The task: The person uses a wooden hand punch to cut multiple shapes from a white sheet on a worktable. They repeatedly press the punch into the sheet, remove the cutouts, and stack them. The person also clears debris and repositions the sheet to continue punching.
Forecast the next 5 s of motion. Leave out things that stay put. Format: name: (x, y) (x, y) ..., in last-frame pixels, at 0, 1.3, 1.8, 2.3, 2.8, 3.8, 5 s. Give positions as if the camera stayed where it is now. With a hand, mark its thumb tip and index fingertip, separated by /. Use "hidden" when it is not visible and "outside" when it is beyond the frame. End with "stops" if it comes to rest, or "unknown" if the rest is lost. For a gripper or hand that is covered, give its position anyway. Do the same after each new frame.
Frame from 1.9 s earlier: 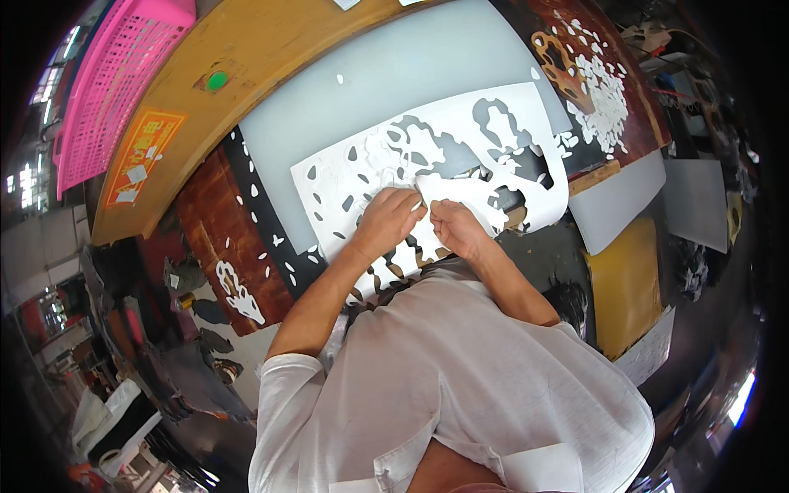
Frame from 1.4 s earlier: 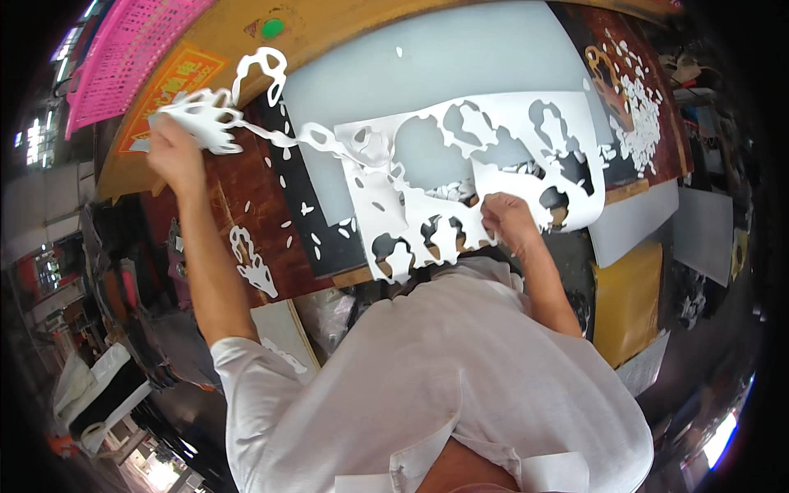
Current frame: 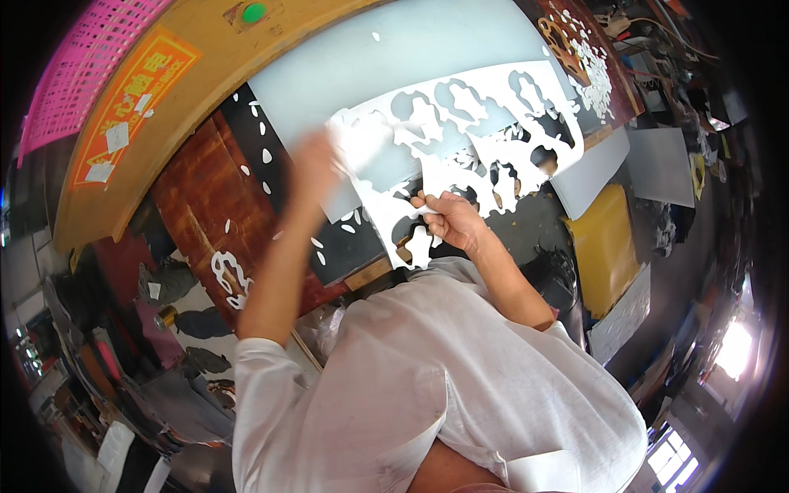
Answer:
perforated white scrap sheet: (459, 154) (439, 160) stops
loose bunch of white cutouts: (364, 138) (156, 249) (151, 312) (130, 335) (93, 304) (192, 270) (234, 285)
left hand: (328, 134)/(332, 136) (72, 304)/(91, 271) (88, 357)/(99, 332) (77, 389)/(84, 357) (42, 393)/(43, 351) (213, 324)/(197, 316) (305, 394)/(317, 393)
right hand: (430, 196)/(423, 197) (214, 198)/(197, 220) (189, 291)/(182, 287) (177, 295)/(164, 299) (157, 255)/(137, 260) (202, 263)/(180, 264) (280, 349)/(276, 347)

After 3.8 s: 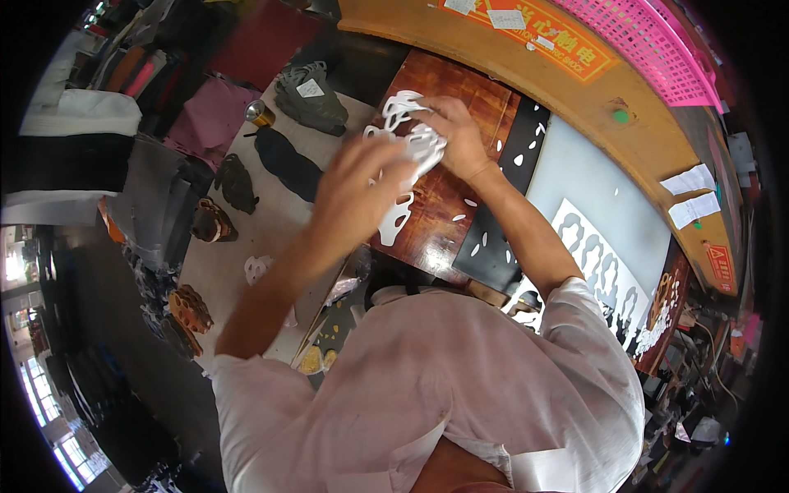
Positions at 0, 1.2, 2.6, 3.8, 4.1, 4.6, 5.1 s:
loose bunch of white cutouts: (407, 136) (389, 182) stops
thick stack of white cutouts: (259, 271) (276, 287) (341, 231) (442, 195) (442, 193) (429, 188) (359, 171)
left hand: (397, 189)/(405, 169) (267, 304)/(272, 313) (328, 212)/(372, 229) (419, 172)/(441, 184) (427, 168)/(449, 181) (415, 166)/(436, 174) (347, 155)/(364, 161)
right hand: (420, 144)/(411, 120) (338, 260)/(333, 254) (360, 290)/(348, 235) (452, 227)/(443, 211) (452, 226)/(444, 210) (442, 222)/(434, 204) (420, 222)/(416, 212)

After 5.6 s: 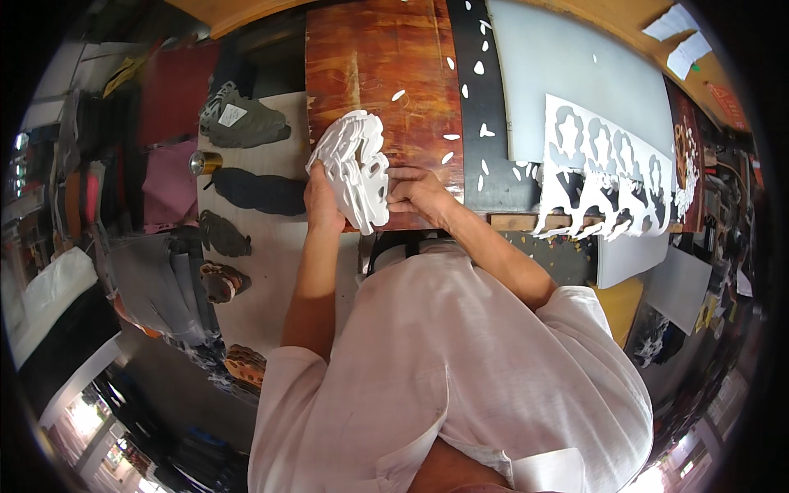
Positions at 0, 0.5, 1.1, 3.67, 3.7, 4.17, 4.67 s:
perforated white scrap sheet: (607, 173) (607, 173) (607, 173) (583, 452) (579, 454) (578, 444) (599, 390)
thick stack of white cutouts: (354, 170) (357, 163) (378, 167) hidden hidden hidden hidden
left hand: (316, 159)/(335, 154) (365, 190)/(322, 169) (500, 187)/(491, 179) (636, 432)/(630, 440) (631, 436)/(626, 443) (626, 438)/(623, 437) (623, 335)/(619, 332)
right hand: (390, 192)/(385, 174) (452, 199)/(443, 187) (665, 202)/(674, 207) outside outside (593, 486)/(591, 486) (580, 422)/(579, 422)

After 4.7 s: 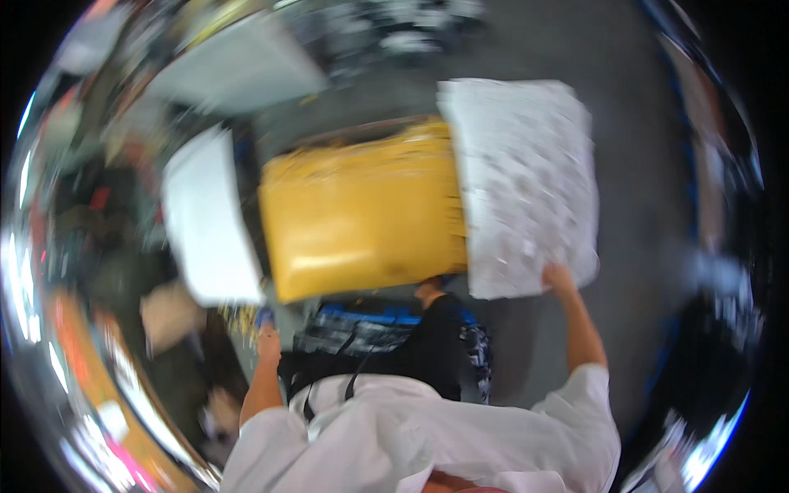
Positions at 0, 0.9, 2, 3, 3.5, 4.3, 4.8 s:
uncut white sheet: hidden (179, 259) (197, 281) (192, 280) (170, 280) (161, 271) (143, 254)
left hand: (278, 334)/(279, 338) (240, 393)/(245, 398) (250, 395)/(259, 396) (224, 302)/(234, 303) (199, 296)/(207, 301) (183, 276)/(186, 270) (194, 305)/(201, 308)
right hand: (546, 278)/(547, 278) (262, 312)/(268, 310) (263, 289)/(267, 294) (249, 297)/(253, 301) (239, 292)/(246, 302) (173, 240)/(180, 238) (107, 189)/(113, 179)

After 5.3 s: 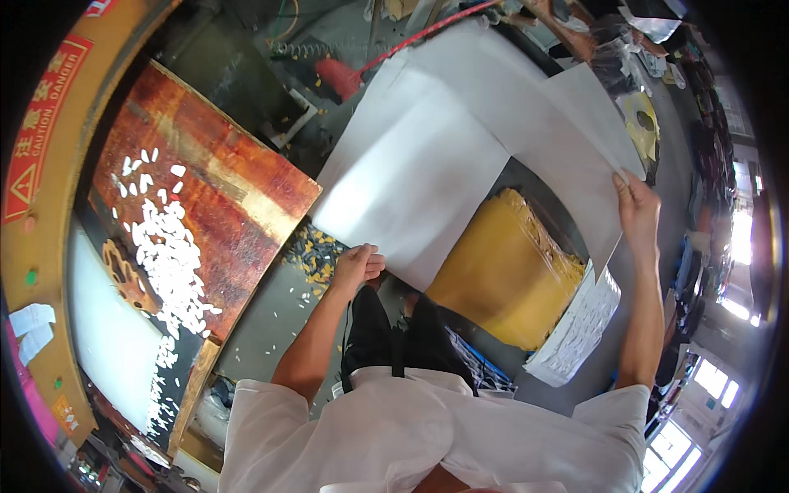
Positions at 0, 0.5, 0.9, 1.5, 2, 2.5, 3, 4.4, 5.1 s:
uncut white sheet: (469, 142) (465, 307) (394, 320) (452, 296) (210, 416) (173, 431) (141, 423) (109, 351) (105, 358)
wooden punch die: (128, 276) (128, 276) (128, 276) (128, 276) (128, 276) (128, 276) (128, 276) (128, 276) (140, 244)
left hand: (368, 246)/(376, 251) (350, 268)/(350, 272) (330, 319)/(320, 318) (401, 400)/(388, 382) (197, 474)/(189, 465) (181, 458)/(180, 450) (162, 462)/(165, 456) (115, 387)/(117, 385) (120, 390)/(115, 390)
right hand: (617, 176)/(619, 169) (467, 407)/(464, 405) (461, 324)/(455, 332) (561, 281)/(561, 266) (325, 321)/(314, 292) (169, 343)/(167, 323) (150, 344)/(151, 327) (125, 277)/(135, 274) (165, 275)/(151, 230)

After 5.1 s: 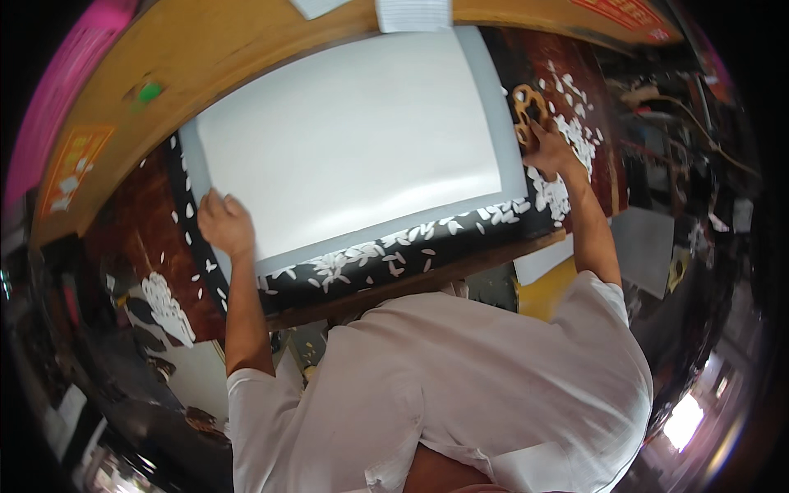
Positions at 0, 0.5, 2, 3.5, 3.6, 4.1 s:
uncut white sheet: (351, 138) (318, 153) (369, 289) stops
wooden punch die: (530, 117) (482, 126) (241, 227) (277, 321) (281, 333) (297, 368)
pale grey cutting board: (355, 148) (355, 148) (355, 148) (355, 148) (355, 148) (380, 236)
left hand: (227, 196)/(212, 191) (242, 210)/(229, 194) (269, 277)/(267, 275) (288, 323)/(298, 322) (291, 334)/(291, 329) (278, 316)/(258, 307)
right hand: (526, 154)/(534, 117) (466, 150)/(480, 136) (263, 224)/(270, 213) (292, 311)/(279, 288) (305, 325)/(290, 303) (520, 220)/(543, 210)

